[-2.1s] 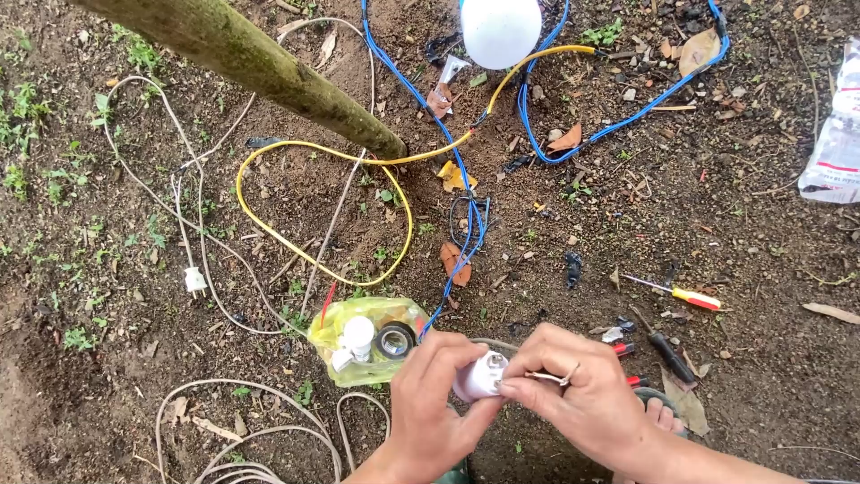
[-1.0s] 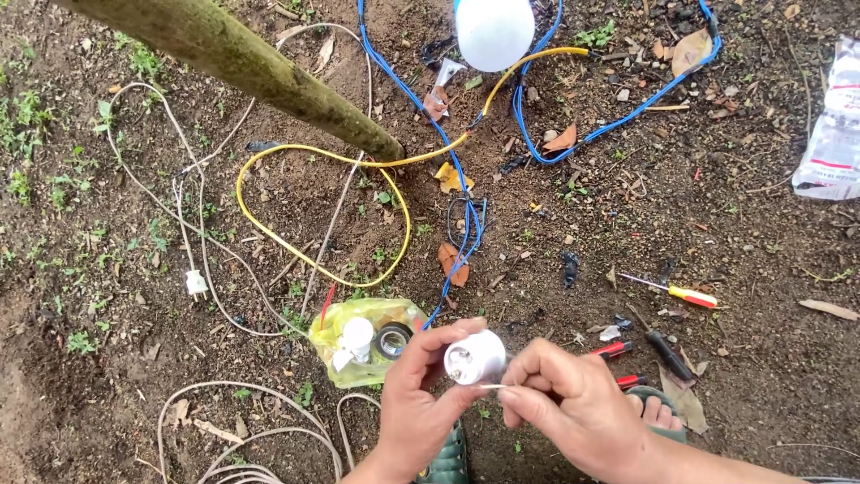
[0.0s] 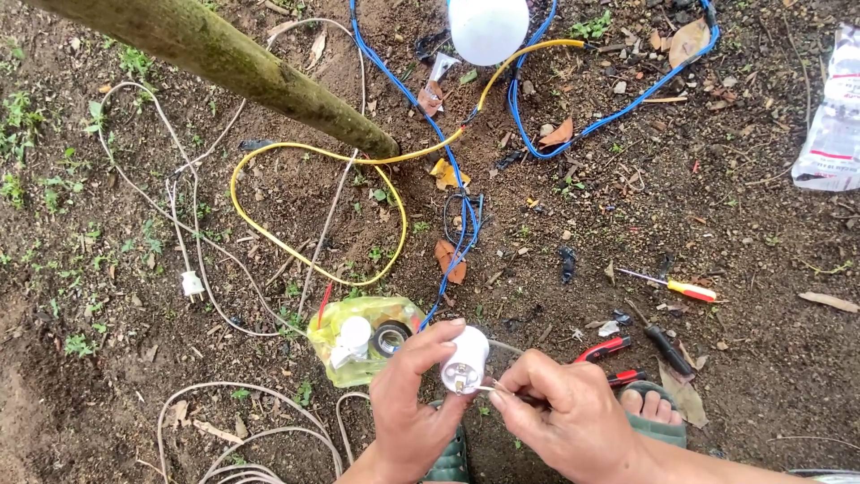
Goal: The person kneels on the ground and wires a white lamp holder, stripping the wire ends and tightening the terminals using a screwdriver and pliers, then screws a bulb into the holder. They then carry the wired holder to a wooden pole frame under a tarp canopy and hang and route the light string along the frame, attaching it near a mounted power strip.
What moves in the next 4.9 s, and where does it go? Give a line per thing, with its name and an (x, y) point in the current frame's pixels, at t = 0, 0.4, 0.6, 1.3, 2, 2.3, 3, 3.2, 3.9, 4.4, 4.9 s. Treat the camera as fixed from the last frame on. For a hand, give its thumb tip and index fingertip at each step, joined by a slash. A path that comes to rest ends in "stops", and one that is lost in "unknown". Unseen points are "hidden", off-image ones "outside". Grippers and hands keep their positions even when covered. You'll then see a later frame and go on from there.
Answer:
white lamp holder: (465, 360) (464, 359) (465, 360) (466, 360) (463, 359) (467, 362) (466, 363) (469, 361) (477, 367) (487, 359) (488, 358)
beige electrical cable: (507, 347) (506, 345) (506, 345) (507, 345) (510, 344) (513, 344) (514, 346) (511, 347) (501, 352) (511, 368) (528, 370)
left hand: (477, 374)/(453, 350) (474, 369)/(453, 348) (474, 368)/(454, 351) (470, 368)/(454, 352) (468, 366)/(451, 355) (467, 366)/(453, 360) (452, 373)/(455, 366) (465, 370)/(455, 361) (494, 387)/(481, 339) (510, 386)/(505, 333) (508, 375)/(509, 338)
right hand: (495, 395)/(508, 397) (495, 395)/(510, 399) (495, 396)/(510, 399) (493, 397)/(509, 398) (491, 396)/(505, 400) (494, 392)/(501, 392) (489, 399)/(498, 401) (489, 397)/(497, 397) (496, 379)/(500, 391) (504, 378)/(512, 398) (675, 281)/(681, 266)

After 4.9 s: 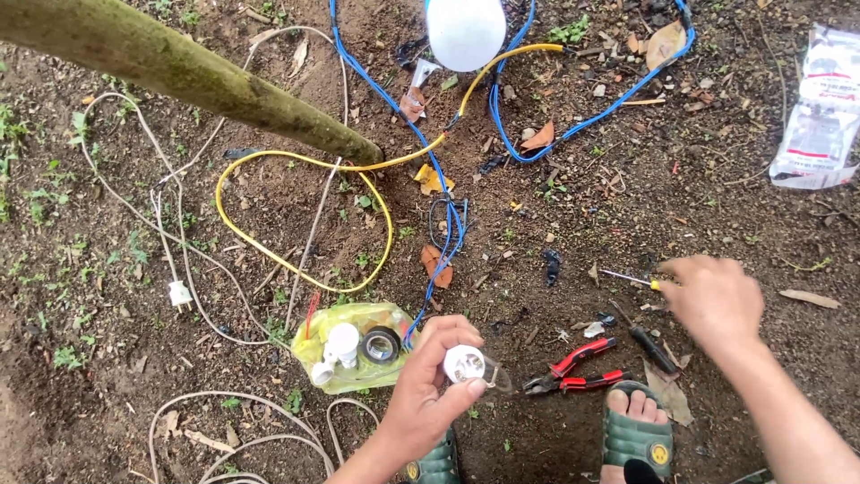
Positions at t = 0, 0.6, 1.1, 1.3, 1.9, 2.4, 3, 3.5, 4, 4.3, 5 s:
white lamp holder: (464, 364) (464, 359) (458, 357) (454, 353) (452, 349) (452, 350) stops
red and yellow screwdriver: (654, 284) (672, 276) (566, 369) (564, 372) (553, 369) (547, 377) (549, 378) (551, 385) (550, 392) (560, 394) (551, 389)
beige electrical cable: (503, 375) (499, 369) (486, 356) stops
left hand: (482, 380)/(485, 344) (483, 375)/(482, 340) (480, 370)/(476, 339) (471, 368)/(469, 336) (467, 360)/(463, 333) (463, 366)/(462, 334) stops
right hand: (653, 280)/(660, 265) (686, 287)/(700, 286) (623, 390)/(605, 352) (621, 392)/(604, 354) (607, 394)/(595, 354) (595, 402)/(587, 361) (597, 405)/(591, 365) (597, 408)/(593, 371) (602, 417)/(591, 377) (602, 418)/(593, 384) (561, 406)/(575, 380)

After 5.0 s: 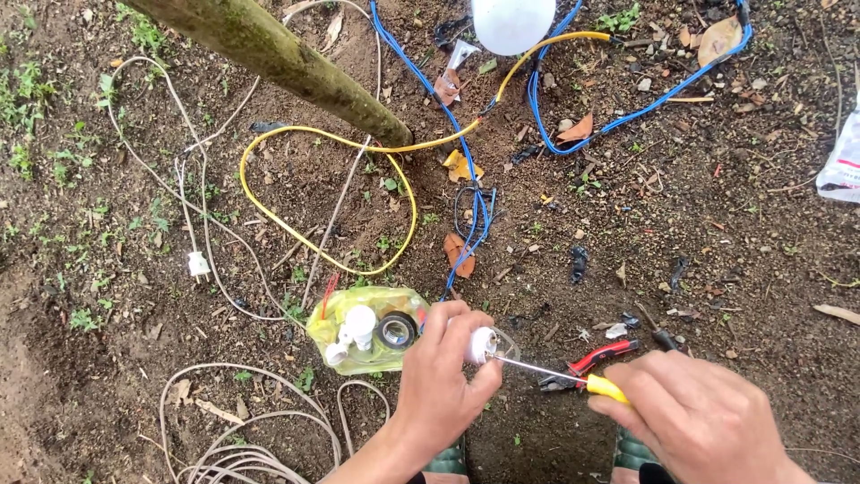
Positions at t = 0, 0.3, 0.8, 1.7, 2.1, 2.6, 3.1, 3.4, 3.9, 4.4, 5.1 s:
red and yellow screwdriver: (595, 384) (589, 386) (592, 381) (584, 381) (579, 381) (577, 381) (545, 379) (544, 380) (569, 396) (549, 397) (570, 420)
right hand: (592, 403)/(607, 378) outside/(599, 382) (617, 481)/(599, 374) (620, 479)/(594, 380) outside/(586, 376) outside/(590, 376) (603, 417)/(558, 374) (578, 406)/(550, 365) (555, 414)/(534, 365) (550, 404)/(516, 379) (549, 409)/(512, 394)

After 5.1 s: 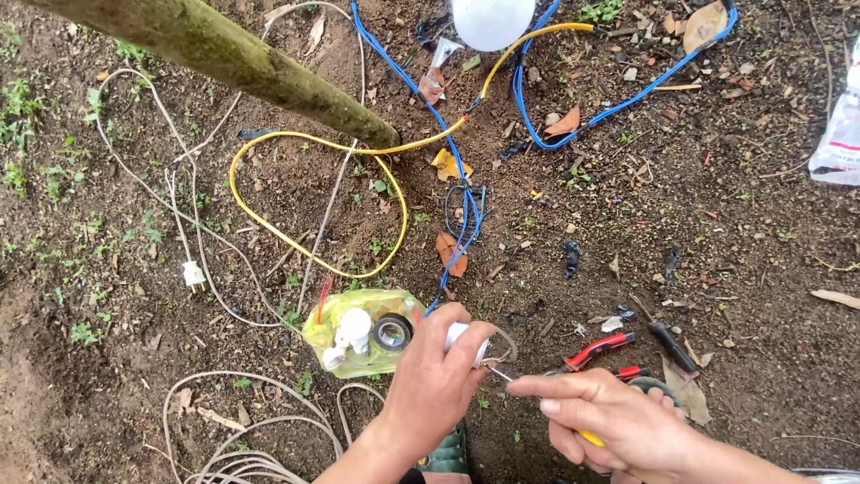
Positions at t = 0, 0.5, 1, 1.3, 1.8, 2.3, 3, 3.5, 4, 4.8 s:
white lamp holder: (468, 343) (459, 340) (480, 352) (483, 355) (473, 361) (468, 362) (472, 364) (474, 366) (474, 368) (497, 345)
red and yellow screwdriver: (564, 417) (594, 403) (551, 358) (565, 375) (540, 391) (531, 394) (529, 396) (531, 397) (534, 393) (547, 383)
beige electrical cable: (509, 342) (496, 322) (504, 358) (507, 365) (499, 349) (501, 343) (502, 345) (509, 342) (507, 343) (523, 343)
left hand: (480, 364)/(484, 327) (490, 351)/(459, 321) (503, 366)/(498, 330) (507, 376)/(503, 335) (495, 377)/(483, 355) (487, 373)/(479, 359) (491, 378)/(485, 363) (495, 385)/(488, 367) (494, 384)/(490, 369) (494, 393)/(490, 351)
right hand: (543, 407)/(506, 393) (551, 427)/(529, 336) (512, 357)/(501, 363) (511, 372)/(506, 360) (502, 369)/(496, 376) (510, 382)/(504, 387) (515, 390)/(510, 389) (515, 391)/(508, 389) (509, 387)/(506, 386) (511, 375)/(511, 376)

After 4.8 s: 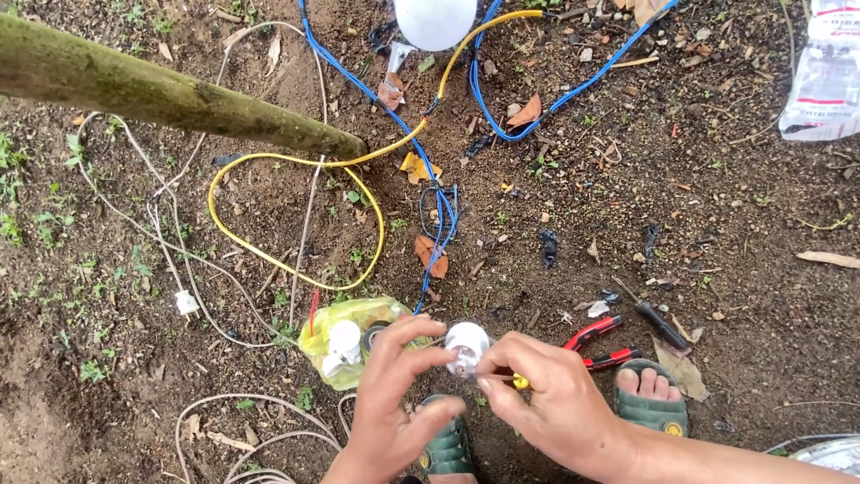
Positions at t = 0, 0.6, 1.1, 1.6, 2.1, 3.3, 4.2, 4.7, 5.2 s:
white lamp holder: (466, 348) (467, 368) (470, 375) (468, 378) (469, 371) (462, 377) (443, 375) stops
red and yellow screwdriver: (517, 382) (514, 395) (517, 395) (514, 406) (517, 392) (526, 399) (506, 404) (510, 402) (504, 396)
beige electrical cable: (492, 344) (448, 349) (462, 343) (463, 338) (462, 339) (499, 395) (463, 413) (467, 410) (461, 402)
left hand: (462, 399)/(457, 356) (458, 396)/(445, 391) (459, 402)/(447, 378) (444, 394)/(447, 394) (452, 398)/(455, 390) (486, 443)/(476, 344) (451, 388)/(434, 374) (458, 386)/(442, 372) (454, 410)/(447, 357)
right hand: (482, 377)/(482, 378) (475, 394)/(483, 393) (481, 395)/(488, 394) (478, 401)/(485, 402) (479, 394)/(486, 395) (478, 409)/(471, 401) (483, 418)/(486, 419) (486, 416)/(492, 421) (473, 405)/(485, 411)

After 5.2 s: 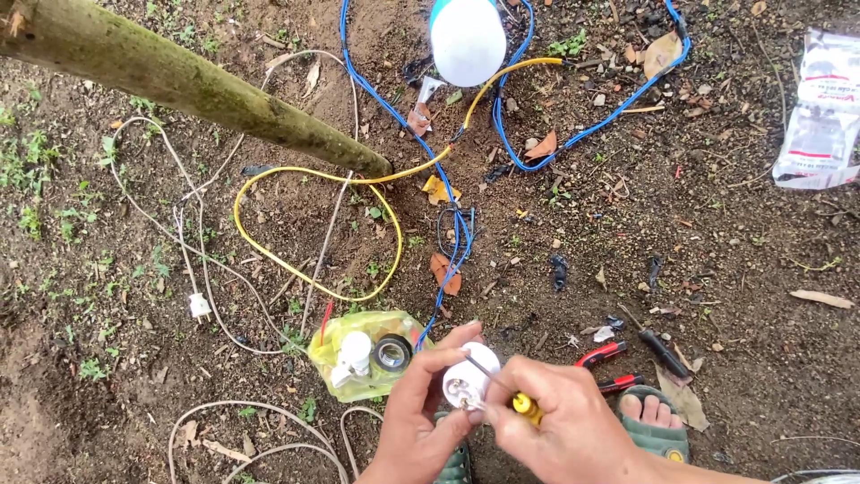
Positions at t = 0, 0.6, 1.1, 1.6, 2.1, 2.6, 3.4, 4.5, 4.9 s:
white lamp holder: (470, 376) (441, 384) (443, 384) (440, 386) (445, 389) (445, 390) (449, 391) (437, 364) (442, 363)
red and yellow screwdriver: (521, 402) (518, 366) (520, 363) (563, 358) (566, 350) (565, 351) (558, 355) (537, 367) (525, 395)
beige electrical cable: (480, 406) (480, 340) (479, 337) (480, 335) (482, 339) (482, 338) (484, 337) (469, 324) (478, 343)
left hand: (474, 412)/(469, 360) (474, 401)/(444, 351) (476, 401)/(449, 352) (473, 402)/(447, 352) (478, 407)/(454, 358) (477, 407)/(454, 359) (481, 409)/(459, 362) (463, 376)/(448, 348) (466, 382)/(447, 359)
right hand: (491, 410)/(503, 415) (532, 374)/(521, 358) (534, 371)/(530, 358) (560, 372)/(552, 335) (575, 367)/(566, 336) (578, 364)/(564, 333) (578, 354)/(572, 346) (494, 362)/(475, 349) (476, 392)/(477, 387)

